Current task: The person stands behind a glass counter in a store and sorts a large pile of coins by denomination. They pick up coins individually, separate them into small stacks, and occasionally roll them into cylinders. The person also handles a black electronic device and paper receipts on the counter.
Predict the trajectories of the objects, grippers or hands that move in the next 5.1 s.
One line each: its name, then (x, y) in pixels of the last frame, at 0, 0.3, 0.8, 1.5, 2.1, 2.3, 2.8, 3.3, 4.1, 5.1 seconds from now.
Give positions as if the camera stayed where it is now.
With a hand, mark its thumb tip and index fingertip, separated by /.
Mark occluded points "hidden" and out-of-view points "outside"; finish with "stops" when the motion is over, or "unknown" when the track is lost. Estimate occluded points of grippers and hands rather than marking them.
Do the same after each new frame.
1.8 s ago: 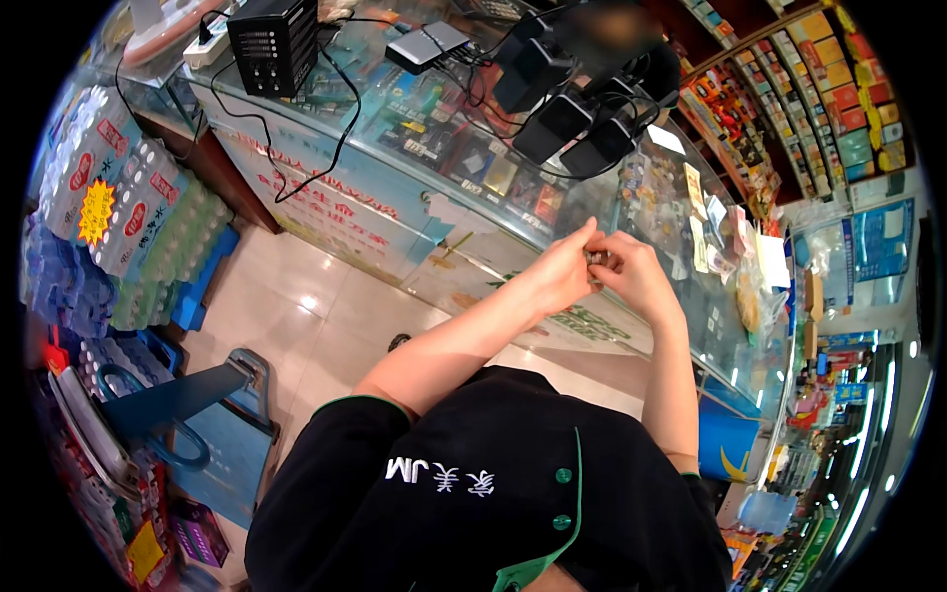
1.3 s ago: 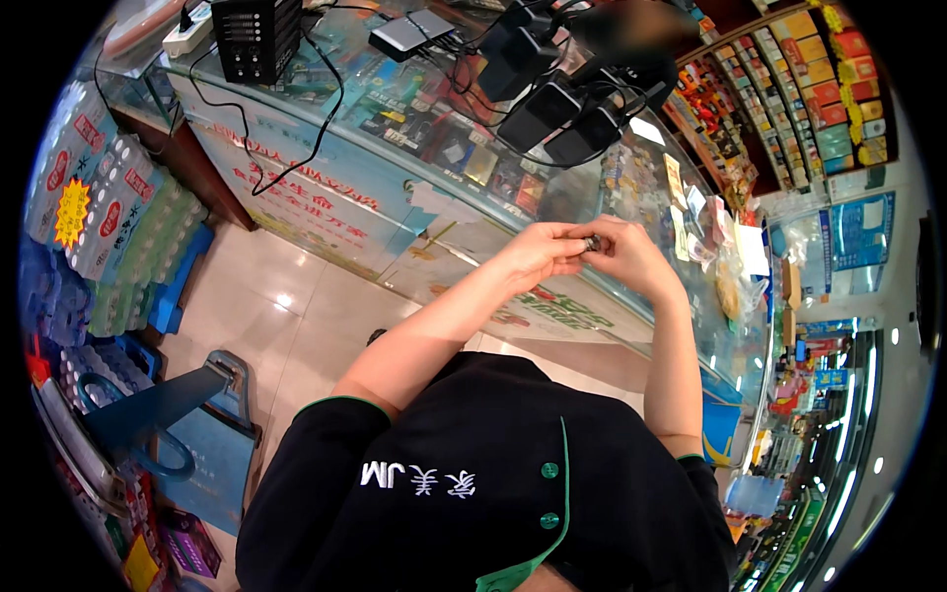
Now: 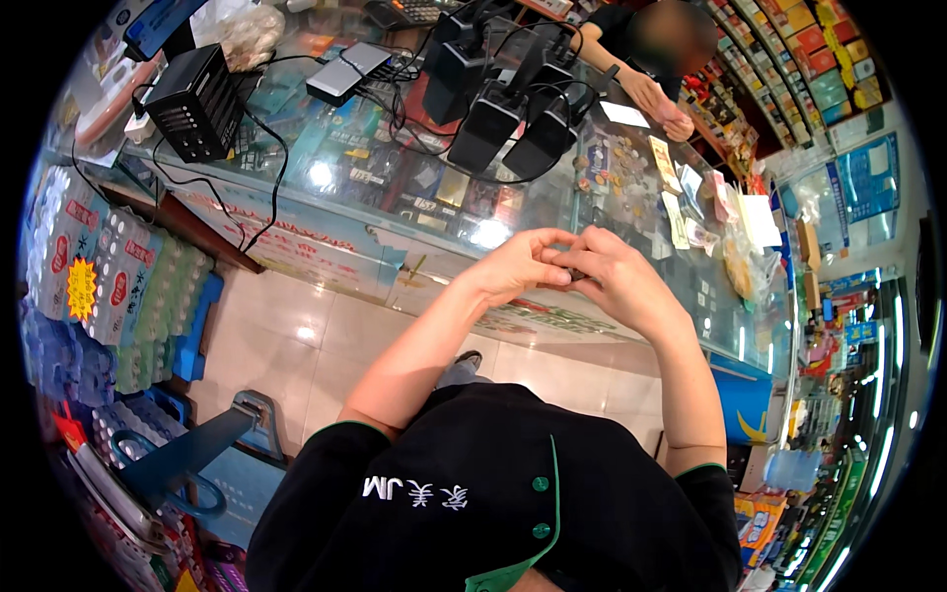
small stack of silver coins: (576, 274) (578, 268) (577, 234) (550, 218) (571, 216) stops
black power bank with strap: hidden hidden (536, 79) (536, 79) (536, 79) (526, 63) (538, 76) (531, 76) (526, 79) (552, 70)
left hand: (568, 279)/(579, 245) (570, 271)/(578, 235) (543, 239)/(544, 219) (536, 254)/(537, 232) (459, 198)/(463, 189) (496, 75)/(508, 75) (551, 64)/(533, 37) (527, 79)/(511, 56) (522, 42)/(509, 14) outside
right hand: (572, 285)/(554, 258) (571, 276)/(552, 252) (579, 243)/(574, 227) (557, 229)/(559, 210) (594, 68)/(597, 46) (559, 57)/(560, 38) (591, 30)/(589, 20) (631, 20)/(626, 12) (549, 29)/(545, 32) (580, 43)/(588, 26)

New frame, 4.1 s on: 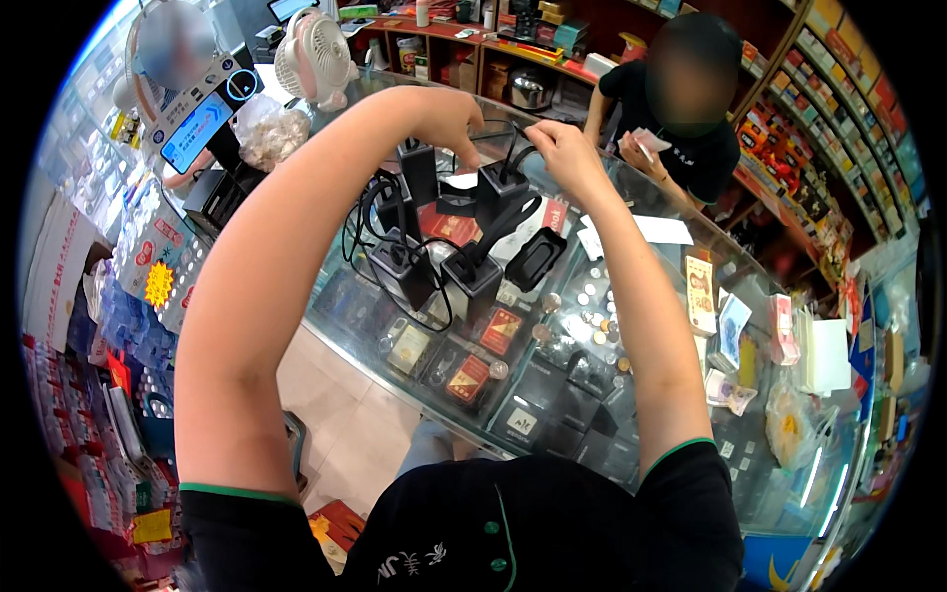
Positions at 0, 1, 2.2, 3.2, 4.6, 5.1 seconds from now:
left hand: (466, 165)/(473, 124) (488, 96)/(500, 87) (551, 168)/(554, 166) (553, 158)/(557, 174) unknown
right hand: (526, 135)/(530, 137) (539, 154)/(541, 132) (544, 149)/(562, 116) (546, 169)/(548, 153) (536, 165)/(541, 185) (548, 157)/(557, 190)

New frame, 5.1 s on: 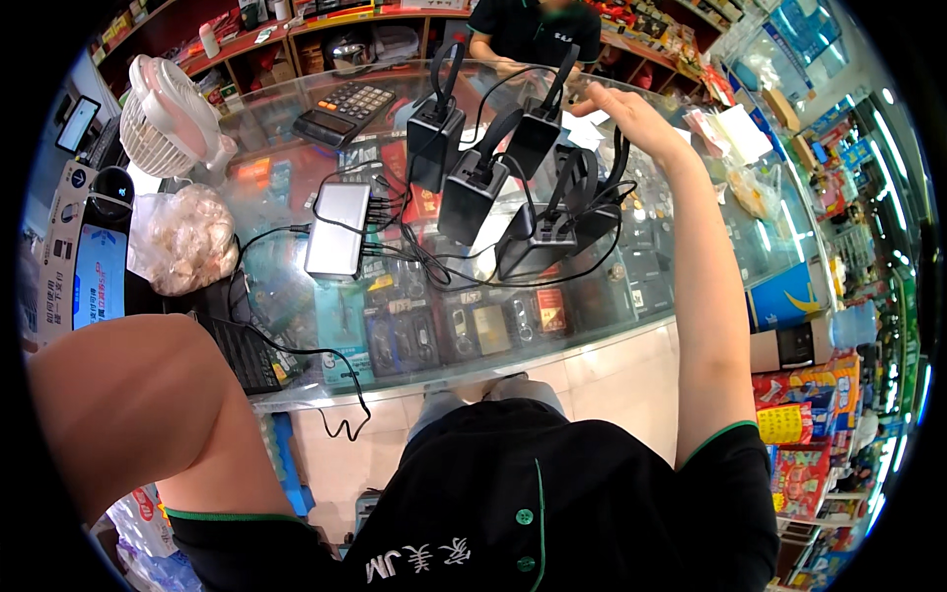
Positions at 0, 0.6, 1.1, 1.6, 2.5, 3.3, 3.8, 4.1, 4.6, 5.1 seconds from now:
black power bank with strap: (595, 219) (589, 210) (643, 179) (641, 153) (551, 165) (533, 165) (501, 180) (496, 178) (526, 175) (614, 167)
right hand: (590, 86)/(578, 111) (575, 250)/(577, 186) (625, 208)/(592, 151) (633, 163)/(553, 117) (583, 141)/(541, 134) (566, 138)/(520, 133) (539, 145)/(494, 138) (537, 144)/(495, 138) (572, 156)/(522, 143) (607, 209)/(575, 156)

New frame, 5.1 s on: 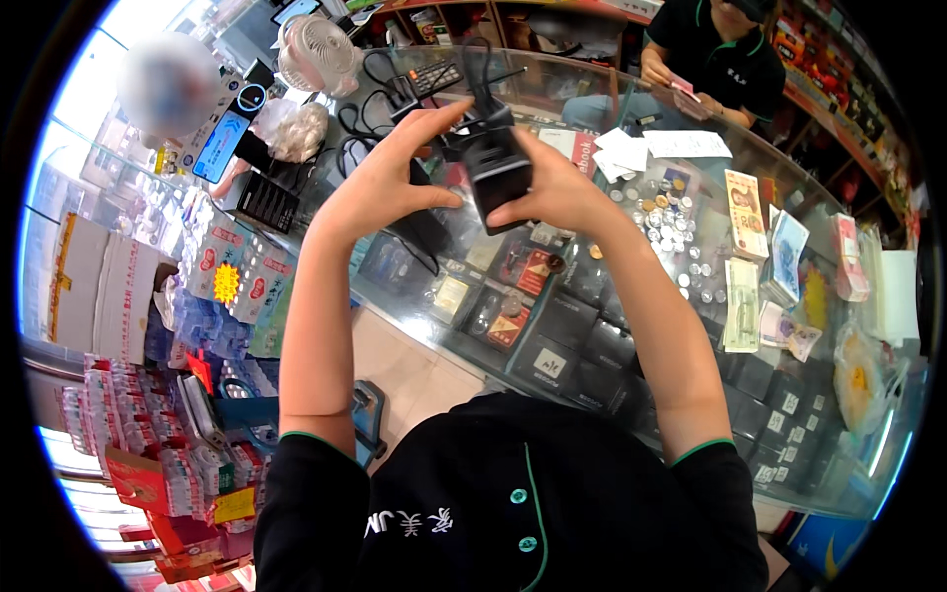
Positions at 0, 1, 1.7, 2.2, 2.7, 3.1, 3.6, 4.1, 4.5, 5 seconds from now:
black power bank with strap: (496, 172) (457, 204) (467, 186) (457, 191) stops
left hand: (454, 204)/(466, 118) (375, 258)/(372, 248) (371, 267)/(371, 258) (366, 274)/(365, 261) (364, 277)/(361, 264) (368, 281)/(359, 261) (362, 273)/(364, 260) (425, 329)/(428, 325) (612, 337)/(625, 317) (653, 328)/(644, 263)
right hand: (491, 220)/(485, 153) (471, 228)/(509, 202) (494, 244)/(531, 202) (551, 168)/(543, 110) (562, 163)/(546, 116) (569, 157)/(550, 115) (638, 248)/(638, 210) (661, 334)/(681, 316) (699, 311)/(704, 303) (686, 289)/(687, 270)

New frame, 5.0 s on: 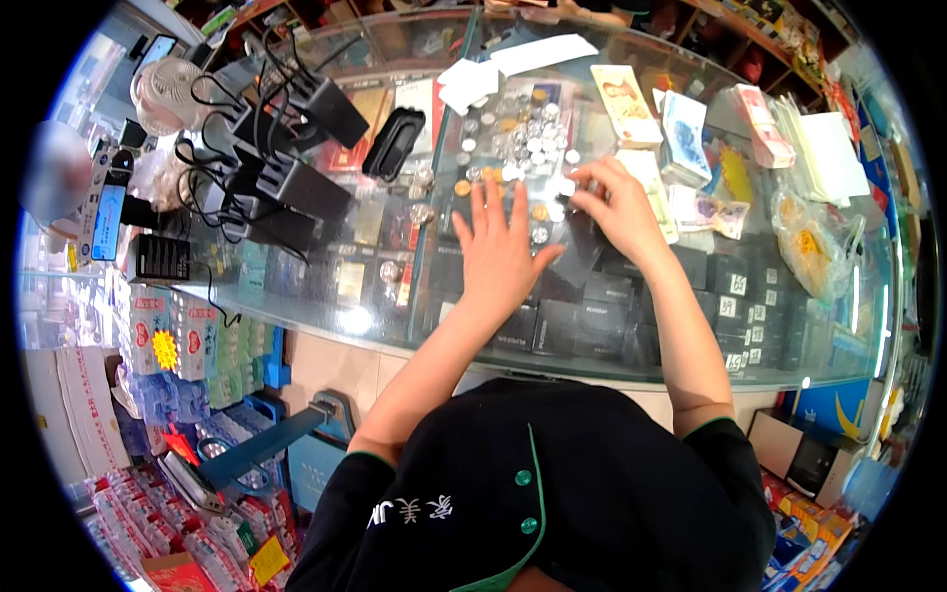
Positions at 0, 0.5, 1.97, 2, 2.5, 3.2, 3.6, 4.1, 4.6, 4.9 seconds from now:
handful of silver coins: hidden hidden hidden hidden (524, 186) (521, 213) (500, 216) (516, 215) (522, 227) (515, 216)
left hand: (554, 248)/(520, 186) (553, 219)/(522, 168) (519, 194)/(532, 187) (518, 194)/(531, 186) (506, 186)/(533, 177) (509, 189)/(529, 196) (492, 187)/(510, 199) (512, 190)/(534, 181) (522, 204)/(545, 199) (503, 190)/(531, 181)
right hand: (574, 198)/(569, 178) (579, 196)/(565, 178) (531, 145)/(539, 131) (524, 147)/(535, 133) (530, 174)/(540, 164) (552, 129)/(554, 121) (526, 127)/(528, 112) (528, 107)/(539, 95) (535, 116)/(543, 101) (539, 117)/(544, 105)

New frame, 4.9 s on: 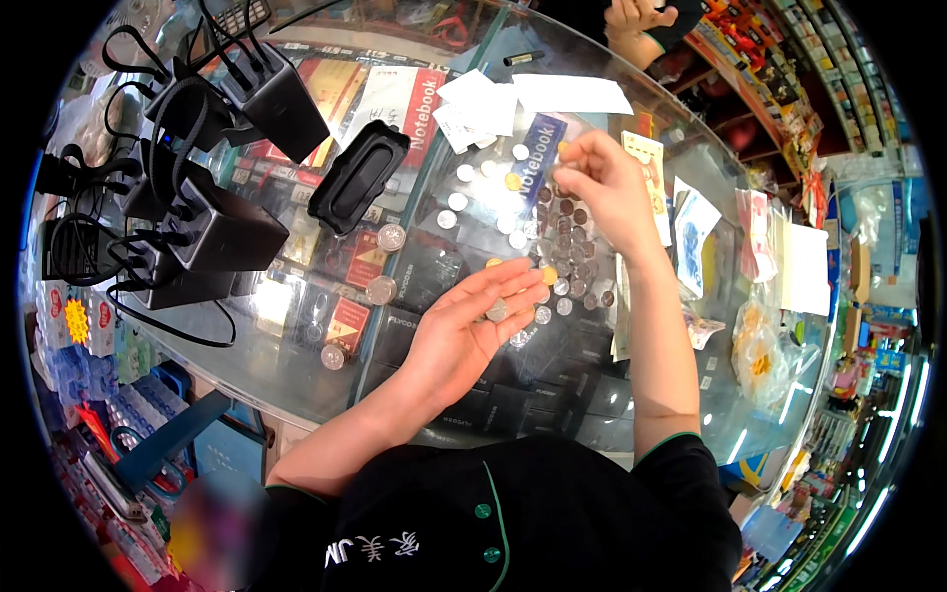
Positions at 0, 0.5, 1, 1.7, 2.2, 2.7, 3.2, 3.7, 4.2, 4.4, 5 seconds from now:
handful of silver coins: (497, 309) (489, 294) (478, 334) (480, 313) (500, 338) (495, 332) (496, 321) (491, 305) (495, 308) stops
left hand: (493, 279)/(523, 264) (474, 264)/(511, 256) (497, 285)/(505, 311) (480, 276)/(506, 281) (513, 302)/(527, 326) (508, 298)/(512, 324) (502, 294)/(529, 286) (488, 288)/(515, 277) (498, 293)/(518, 282) (503, 297)/(524, 290) (496, 294)/(522, 288)
right hand: (552, 179)/(562, 165) (555, 223)/(564, 213) (514, 194)/(514, 176) (534, 184)/(545, 173) (589, 205)/(593, 193) (573, 171)/(585, 162) (590, 198)/(592, 191) (572, 292)/(566, 263) (556, 217)/(559, 201) (555, 222)/(561, 209) (600, 259)/(595, 247)

